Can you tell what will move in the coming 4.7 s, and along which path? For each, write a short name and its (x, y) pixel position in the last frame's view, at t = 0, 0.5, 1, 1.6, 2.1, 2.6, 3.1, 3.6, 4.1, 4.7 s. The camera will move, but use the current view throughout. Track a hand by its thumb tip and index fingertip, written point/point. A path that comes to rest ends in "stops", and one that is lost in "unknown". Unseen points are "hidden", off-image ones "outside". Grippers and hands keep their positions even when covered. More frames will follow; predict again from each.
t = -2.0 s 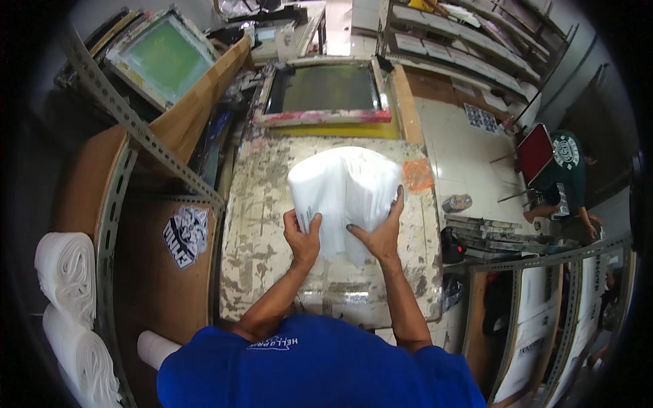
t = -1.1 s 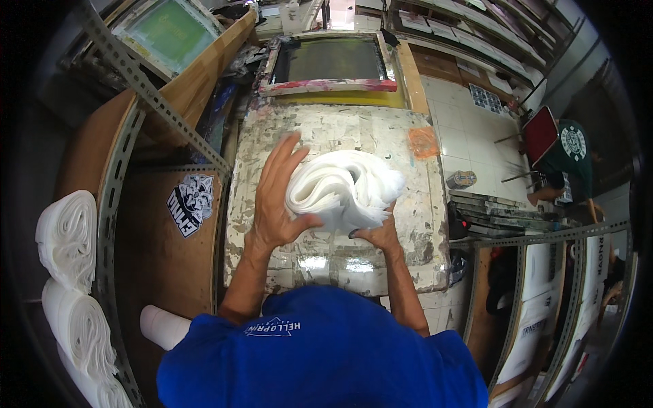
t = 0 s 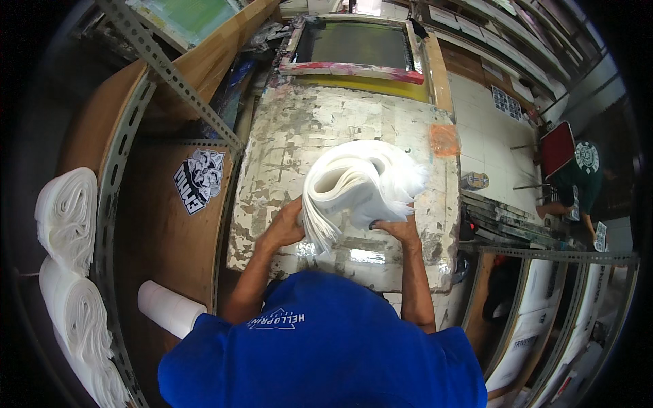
bundle of white printed plastic bags: (362, 189) (362, 180) (361, 180) (369, 175) (369, 173) (358, 175) (348, 173) (339, 168) (336, 167) (325, 162)
left hand: (316, 229)/(315, 190) (338, 198)/(320, 184) (339, 198)/(319, 185) (345, 198)/(318, 180) (344, 196)/(320, 179) (369, 225)/(318, 183) (378, 216)/(310, 182) (364, 199)/(307, 179) (359, 196)/(305, 177) (352, 186)/(298, 174)
right hand: (368, 230)/(392, 183) (357, 221)/(389, 182) (354, 217)/(392, 187) (375, 211)/(390, 178) (363, 208)/(398, 181) (344, 210)/(390, 186) (333, 229)/(365, 200) (331, 235)/(362, 202) (349, 220)/(366, 186) (340, 230)/(347, 193)

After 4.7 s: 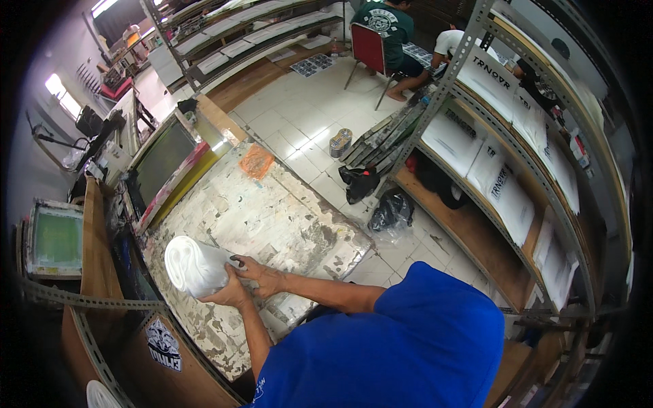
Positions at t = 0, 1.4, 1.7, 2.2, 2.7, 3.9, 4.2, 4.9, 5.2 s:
bundle of white printed plastic bags: (198, 267) (212, 272) (210, 270) (207, 265) (206, 265) (207, 253) stops
orange rubber band packet: (256, 162) (256, 176) (262, 179) (258, 182) stops
thin tan rubber band: hidden hidden hidden hidden hidden (181, 266) (184, 271) (166, 240) (184, 264)
left hand: (227, 262)/(194, 290) (240, 278)/(206, 288) (239, 275)/(207, 287) (234, 270)/(200, 283) (232, 270)/(199, 283) (229, 268)/(180, 275) (228, 267)/(181, 277) (229, 267)/(194, 276) (229, 266)/(194, 274)
right hand: (255, 293)/(230, 269) (264, 177)/(259, 174) (271, 191)/(266, 188) (266, 192)/(261, 186) (273, 217)/(273, 215) (185, 260)/(181, 263) (186, 263)/(182, 267) (149, 226)/(158, 234) (175, 245)/(172, 265)

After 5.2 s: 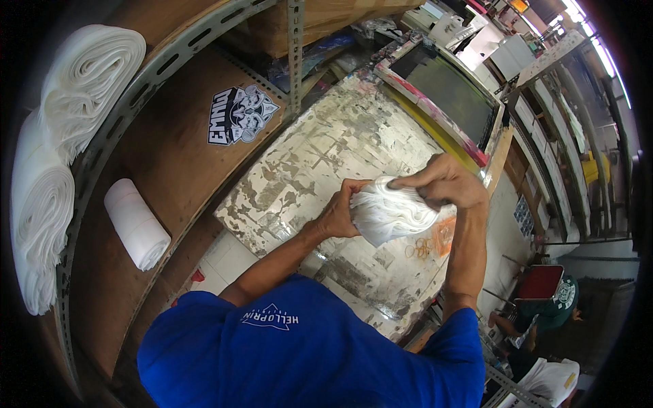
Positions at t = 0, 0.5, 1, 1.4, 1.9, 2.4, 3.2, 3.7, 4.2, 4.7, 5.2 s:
bundle of white printed plastic bags: (393, 210) (395, 213) (397, 209) (396, 210) (397, 209) (377, 211) (387, 192) (385, 178) (384, 181) (396, 191) (398, 193)
thin tan rubber band: (386, 185) (396, 227) (436, 212) hidden hidden hidden hidden hidden hidden hidden hidden
thin tan rubber band: hidden hidden hidden hidden hidden hidden hidden hidden (412, 252) (427, 165) (380, 154)
left hand: (378, 230)/(365, 184) (377, 226)/(365, 183) (380, 229)/(370, 186) (379, 227)/(366, 186) (377, 227)/(365, 183) (363, 192)/(373, 193) (370, 251)/(357, 165) (380, 217)/(366, 157) (377, 216)/(365, 161) (381, 223)/(371, 151) (385, 226)/(364, 145)
right hand: (427, 197)/(397, 186) (403, 275)/(409, 270) (438, 218)/(445, 219) (432, 268)/(432, 250) (431, 251)/(428, 235) (397, 254)/(437, 221) (351, 225)/(416, 200) (351, 203)/(414, 197) (402, 256)/(410, 251) (428, 167)/(429, 164) (383, 159)/(379, 151)

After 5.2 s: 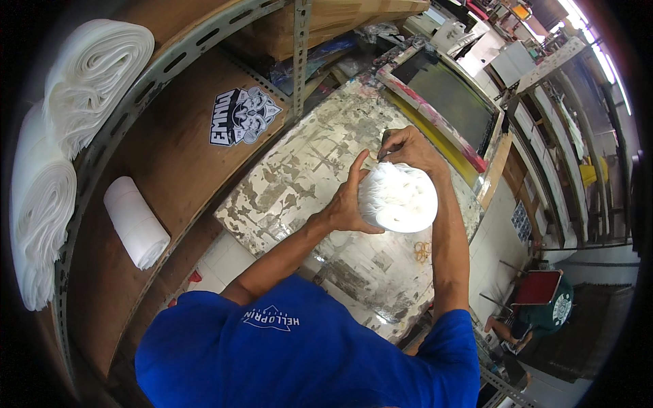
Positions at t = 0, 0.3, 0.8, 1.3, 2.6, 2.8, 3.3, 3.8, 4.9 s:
thin tan rubber band: (380, 159) (376, 160) (372, 161) (400, 157) (415, 193) (418, 186) (433, 212) hidden hidden
left hand: (384, 231)/(364, 150) (385, 230)/(359, 147) (382, 230)/(366, 167) (381, 227)/(366, 175) (385, 235)/(376, 186) (385, 236)/(377, 187) (388, 234)/(376, 188) (389, 226)/(373, 180) (381, 236)/(372, 171)
right hand: (383, 164)/(379, 156) (380, 164)/(376, 158) (375, 158)/(371, 152) (443, 153)/(419, 151) (441, 226)/(442, 208) (440, 216)/(437, 184) (436, 218)/(448, 217) (388, 293)/(388, 257) (432, 241)/(437, 223)

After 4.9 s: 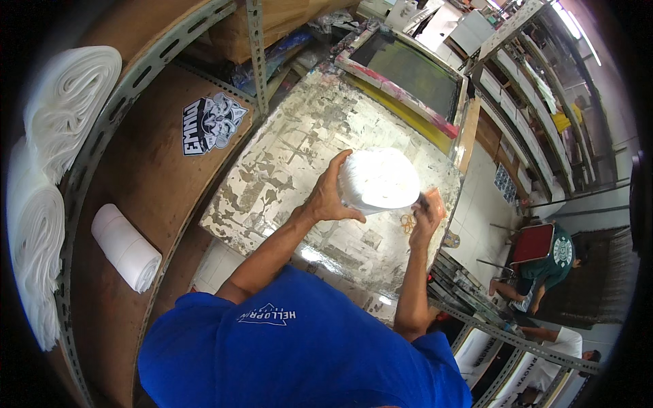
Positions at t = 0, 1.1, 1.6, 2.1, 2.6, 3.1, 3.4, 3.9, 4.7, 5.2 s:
bundle of white printed plastic bags: (379, 181) (170, 304) (125, 303) (148, 276) (119, 299) (107, 279) stops
thin tan rubber band: hidden (200, 304) (143, 307) (149, 274) hidden hidden hidden hidden hidden hidden
thin tan rubber band: hidden (139, 295) (100, 296) hidden hidden hidden hidden hidden hidden hidden
left hand: (366, 214)/(346, 152) (146, 321)/(147, 297) (105, 308)/(106, 294) (112, 269)/(119, 265) (119, 286)/(99, 280) (262, 354)/(269, 339) (268, 342)/(262, 332) (310, 358)/(307, 347) (336, 360)/(331, 351) (321, 357)/(316, 347)
right hand: (417, 211)/(419, 194) (388, 252)/(393, 243) (385, 280)/(389, 273) (350, 328)/(353, 323) (317, 362)/(320, 357) (257, 406)/(256, 405) (233, 398)/(231, 397) (249, 401)/(245, 398) unknown

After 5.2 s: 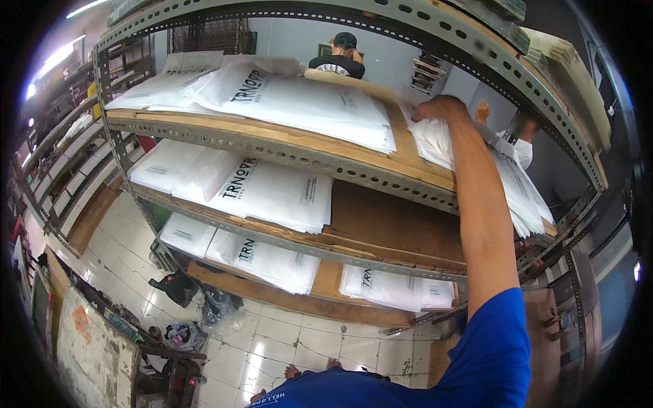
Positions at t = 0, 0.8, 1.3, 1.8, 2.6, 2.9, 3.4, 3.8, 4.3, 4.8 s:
stack of white printed plastic bags: (495, 175) (492, 162) (512, 174) (442, 292) (308, 376) (262, 396) (192, 407) (171, 400) (122, 366) (139, 386)
left hand: (264, 379)/(259, 383) (255, 380)/(249, 382) (293, 329)/(299, 327) (352, 350)/(376, 316) outside outside outside outside outside unknown
right hand: (419, 119)/(432, 110) (460, 112)/(468, 103) (529, 176)/(530, 124) (541, 359)/(553, 266) (398, 373)/(360, 341) (375, 387)/(328, 361) (247, 384)/(211, 354) (187, 381)/(167, 355) (122, 338)/(115, 328) (131, 365)/(120, 346)

